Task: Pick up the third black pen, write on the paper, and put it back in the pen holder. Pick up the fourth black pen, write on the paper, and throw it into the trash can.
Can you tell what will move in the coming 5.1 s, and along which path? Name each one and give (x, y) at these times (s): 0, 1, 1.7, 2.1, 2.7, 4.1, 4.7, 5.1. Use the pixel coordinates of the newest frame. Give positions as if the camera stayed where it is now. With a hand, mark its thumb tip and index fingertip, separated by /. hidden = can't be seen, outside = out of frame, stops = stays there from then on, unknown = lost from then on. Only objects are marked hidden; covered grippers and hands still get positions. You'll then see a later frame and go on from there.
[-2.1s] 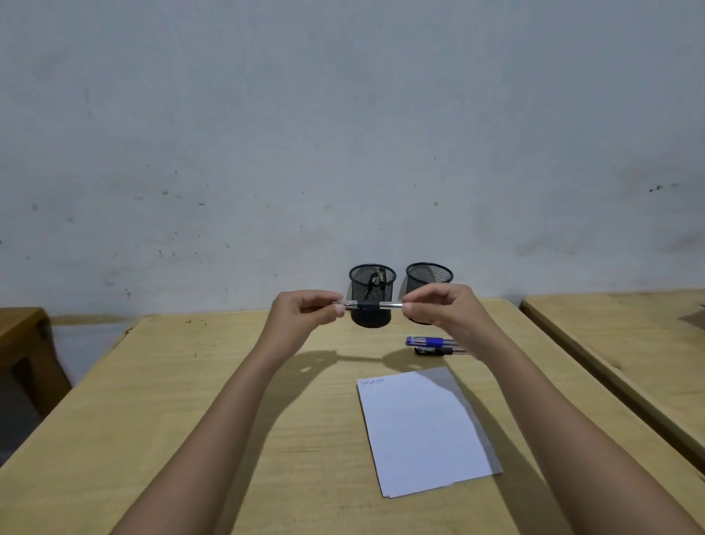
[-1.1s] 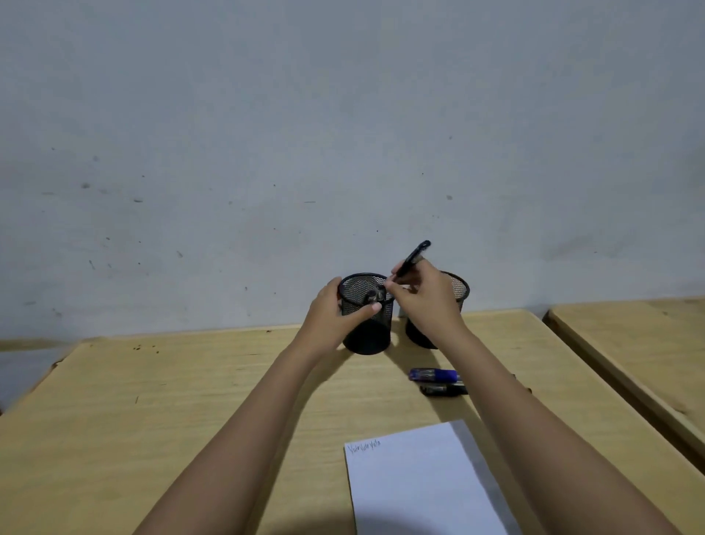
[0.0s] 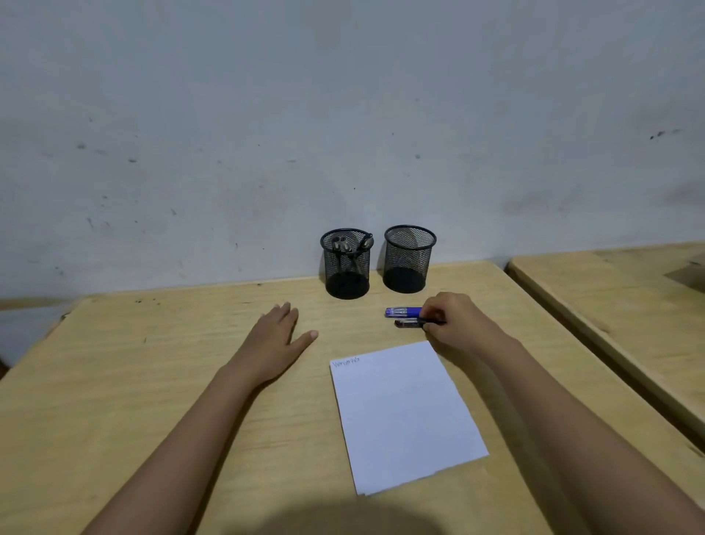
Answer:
black pen: (425, 322) (361, 315) (436, 277) (415, 295) (397, 334) (408, 326) (405, 313) (421, 319)
black pen cap: (405, 323) (313, 313) (238, 292) (308, 329) (309, 343) (309, 343) (318, 344) (349, 335)
left hand: (314, 331)/(297, 309) (310, 316)/(315, 308) (229, 304)/(239, 302) (302, 331)/(306, 328) (335, 365)/(335, 347) (342, 377)/(334, 341) (315, 340)/(315, 335) (348, 341)/(347, 327)
right hand: (428, 322)/(420, 320) (365, 322)/(363, 311) (420, 274)/(423, 275) (397, 291)/(396, 292) (356, 340)/(373, 341) (369, 335)/(384, 339) (368, 321)/(373, 312) (379, 328)/(385, 318)

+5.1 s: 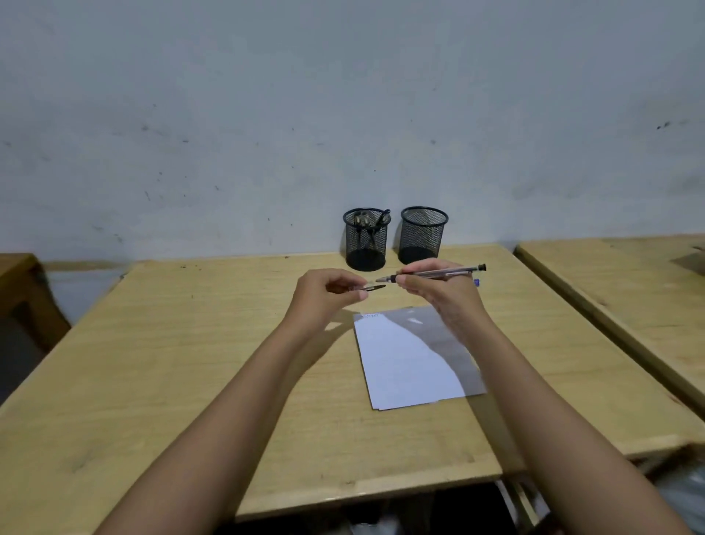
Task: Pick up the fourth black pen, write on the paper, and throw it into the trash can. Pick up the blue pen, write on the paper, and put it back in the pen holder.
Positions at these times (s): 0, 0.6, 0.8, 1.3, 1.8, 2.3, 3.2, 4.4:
black pen: (432, 274) (451, 255) (445, 239) (584, 212) outside outside hidden hidden
black pen cap: (369, 288) (394, 264) (398, 247) (526, 244) outside hidden hidden hidden
left hand: (368, 294)/(367, 283) (392, 270)/(393, 256) (395, 253)/(397, 243) (513, 237)/(519, 250) (657, 407)/(648, 376) (662, 408)/(653, 374) (667, 407)/(655, 372) (334, 284)/(323, 264)
right hand: (395, 282)/(401, 273) (408, 265)/(413, 252) (411, 247)/(418, 238) (561, 222)/(559, 209) outside outside outside (449, 284)/(451, 273)

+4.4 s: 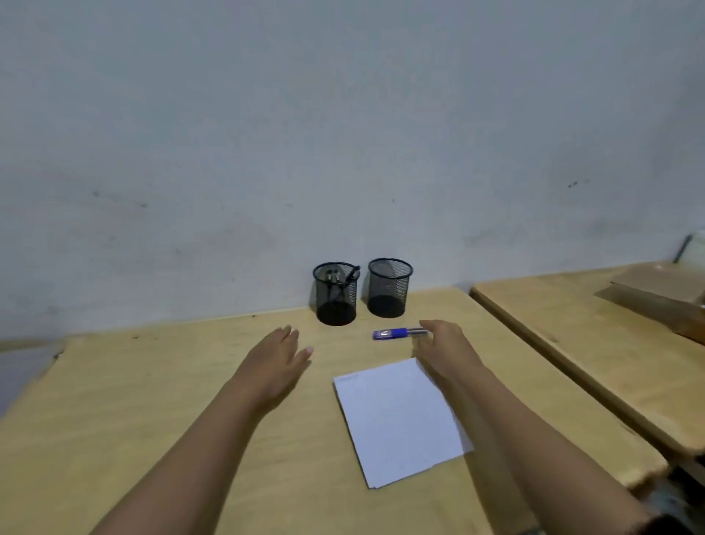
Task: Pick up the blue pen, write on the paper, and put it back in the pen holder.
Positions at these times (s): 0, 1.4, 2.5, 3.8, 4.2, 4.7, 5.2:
blue pen: (414, 332) (360, 328) (354, 319) (393, 335) stops
blue pen cap: (382, 335) (323, 333) (316, 336) (296, 370) stops
left hand: (312, 347)/(297, 325) (320, 332)/(330, 328) (310, 336)/(320, 330) (352, 388)/(345, 370) (360, 408)/(341, 368) stops
right hand: (424, 336)/(423, 323) (352, 332)/(348, 326) (342, 328)/(342, 320) (354, 353)/(368, 345) (362, 366)/(381, 358) stops

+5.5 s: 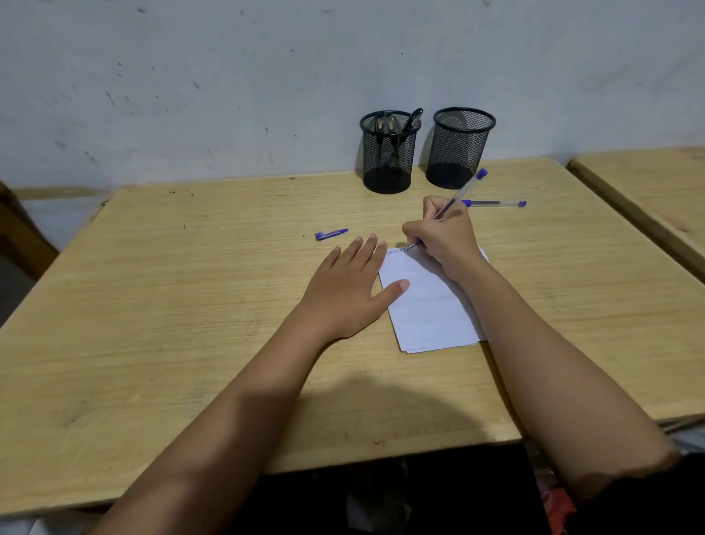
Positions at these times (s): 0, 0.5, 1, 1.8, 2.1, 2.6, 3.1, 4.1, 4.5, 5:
blue pen: (447, 208) (449, 209) (461, 215) (448, 191) (449, 190) (460, 184) (461, 187) (527, 102) (482, 125) (474, 134)
blue pen cap: (332, 234) (332, 234) (332, 234) (344, 223) (374, 211) (400, 195) (405, 177) (571, 74) (501, 103) (497, 116)
left hand: (401, 279)/(384, 236) (402, 279)/(385, 236) (403, 278)/(384, 235) (344, 228)/(346, 217) (370, 215)/(373, 203) (388, 196)/(394, 192) (402, 175)/(404, 167) (476, 145)/(433, 112) (482, 137)/(437, 113) (465, 167)/(448, 154)
right hand: (408, 236)/(428, 228) (411, 236)/(431, 227) (407, 221)/(429, 219) (406, 204)/(411, 199) (403, 200)/(408, 194) (412, 194)/(418, 182) (473, 198)/(474, 183) (510, 104)/(520, 97) (480, 117)/(481, 117) (502, 139)/(503, 124)

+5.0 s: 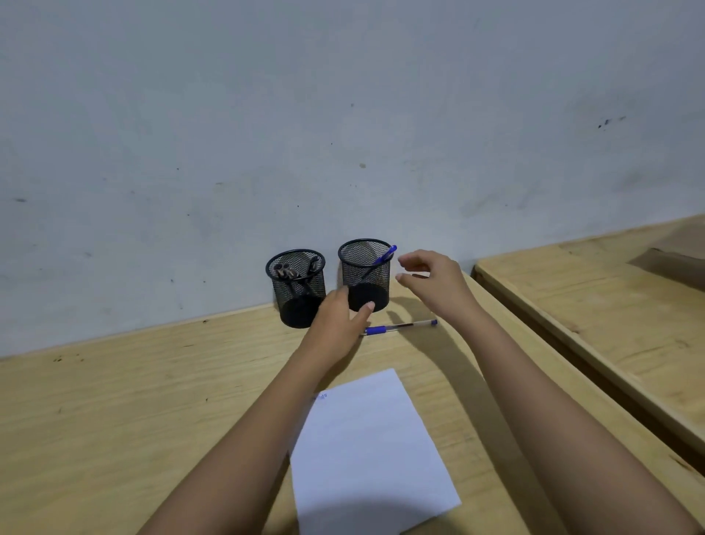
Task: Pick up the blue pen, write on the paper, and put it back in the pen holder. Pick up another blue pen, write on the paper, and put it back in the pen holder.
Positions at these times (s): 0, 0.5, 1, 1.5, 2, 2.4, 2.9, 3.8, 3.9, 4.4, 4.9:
blue pen: (394, 327) (386, 331) (381, 325) (349, 353) (325, 354) (344, 343) (375, 338) (352, 368) (355, 374) (353, 363) (353, 365)
blue pen cap: (357, 332) (355, 333) (339, 320) (294, 340) (278, 358) (257, 347) (256, 391) stops
left hand: (372, 298)/(357, 282) (346, 352)/(330, 326) (348, 325)/(352, 317) (304, 345)/(306, 328) (271, 364)/(278, 348) (239, 361)/(245, 349) (259, 392)/(263, 391) (317, 443)/(300, 387) (320, 449)/(300, 387) stops
right hand: (398, 272)/(398, 257) (384, 328)/(377, 326) (375, 321)/(368, 318) (352, 343)/(356, 331) (321, 344)/(318, 336) (341, 334)/(350, 324) (363, 319)/(365, 327) (308, 374)/(320, 367) (316, 378)/(327, 375) (326, 381)/(342, 377) (324, 383)/(343, 380)

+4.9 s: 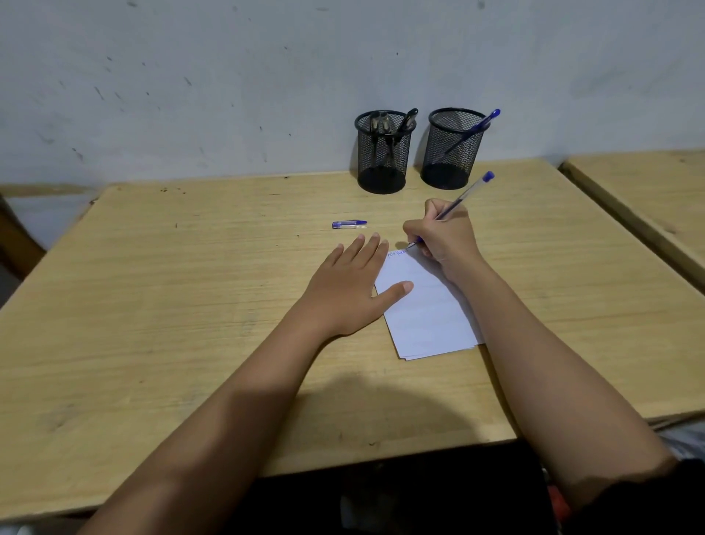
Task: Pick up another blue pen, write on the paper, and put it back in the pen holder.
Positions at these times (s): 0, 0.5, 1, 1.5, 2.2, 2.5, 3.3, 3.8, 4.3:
blue pen: (451, 210) (451, 207) (452, 207) (462, 215) (454, 183) (443, 182) (430, 182) (416, 177) (439, 171)
blue pen cap: (349, 224) (349, 224) (349, 224) (349, 224) (357, 220) (369, 199) (370, 193) (358, 172) (413, 120)
left hand: (405, 281)/(386, 235) (406, 280)/(386, 234) (405, 281)/(384, 234) (408, 279)/(386, 233) (359, 223)/(358, 219) (376, 209)/(378, 199) (371, 207)/(371, 186) (366, 180)/(365, 163) (419, 133)/(415, 107)
right hand: (407, 236)/(430, 230) (408, 235)/(430, 230) (411, 234)/(434, 228) (408, 216)/(428, 211) (411, 193)/(415, 188) (402, 190)/(405, 185) (386, 198)/(391, 184) (412, 184)/(412, 171) (432, 195)/(438, 180)

